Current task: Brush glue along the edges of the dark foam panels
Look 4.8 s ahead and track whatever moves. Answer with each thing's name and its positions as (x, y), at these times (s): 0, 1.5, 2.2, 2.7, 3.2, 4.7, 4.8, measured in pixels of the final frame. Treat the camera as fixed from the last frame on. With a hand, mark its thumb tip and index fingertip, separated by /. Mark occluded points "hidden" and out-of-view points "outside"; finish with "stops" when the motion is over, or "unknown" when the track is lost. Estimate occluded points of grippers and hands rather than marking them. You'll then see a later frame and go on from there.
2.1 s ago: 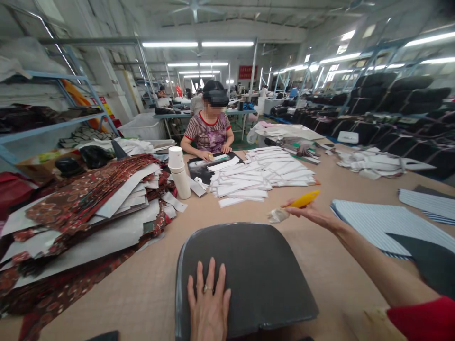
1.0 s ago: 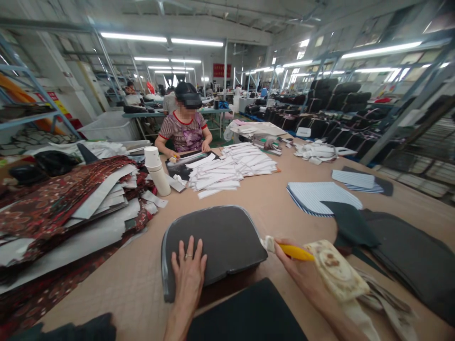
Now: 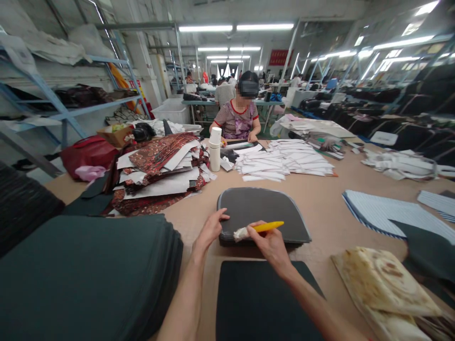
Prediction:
yellow-handled glue brush: (257, 229) (419, 251) (382, 231) (432, 279) (424, 340) outside outside
dark grey foam panel: (262, 214) (262, 214) (268, 197) (293, 217) (291, 283) (283, 313) (284, 315)
left hand: (218, 221)/(226, 210) (265, 234)/(270, 226) (253, 193)/(258, 193) (268, 231)/(262, 210) (246, 304)/(224, 264) (240, 339)/(215, 294) (240, 340)/(214, 294)
right hand: (246, 226)/(246, 228) (395, 240)/(380, 234) (349, 234)/(356, 215) (385, 258)/(377, 245) (386, 325)/(376, 299) outside/(351, 318) outside/(351, 319)

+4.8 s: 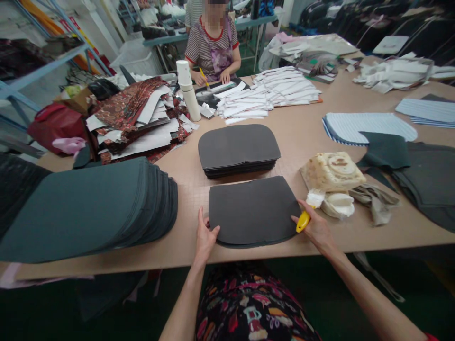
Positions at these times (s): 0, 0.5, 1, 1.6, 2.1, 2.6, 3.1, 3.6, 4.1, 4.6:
yellow-handled glue brush: (309, 211) (307, 211) (308, 210) (307, 206) (303, 204) (304, 204) (300, 205) (298, 211) (298, 205) (289, 201)
left hand: (220, 225)/(201, 208) (220, 229)/(201, 208) (222, 231)/(205, 207) (223, 223)/(212, 203) (224, 222)/(210, 203) (224, 222)/(211, 203) (224, 222)/(214, 202) (217, 224)/(221, 213) unknown
right hand: (292, 216)/(298, 200) (291, 216)/(297, 201) (292, 216)/(296, 201) (301, 213)/(295, 197) (301, 212)/(293, 196) (299, 211)/(293, 198) (301, 212)/(290, 200) (295, 212)/(287, 205) (293, 205)/(287, 201) (283, 203)/(277, 195)

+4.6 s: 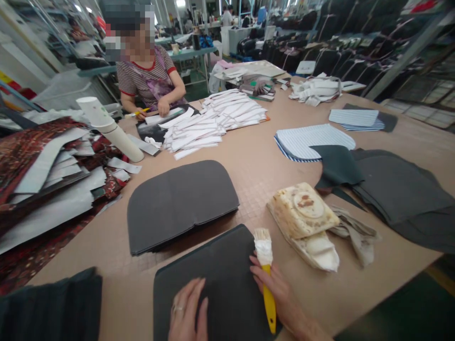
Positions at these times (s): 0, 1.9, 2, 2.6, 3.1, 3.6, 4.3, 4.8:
yellow-handled glue brush: (267, 277) hidden (270, 276) (278, 281) (265, 280) (269, 279) (258, 283) (260, 263)
left hand: (211, 290)/(213, 271) (233, 225)/(232, 218) (229, 229)/(230, 218) (208, 294)/(197, 267) (158, 337)/(151, 318) outside/(151, 321) (195, 304)/(185, 277) (207, 299)/(197, 271)

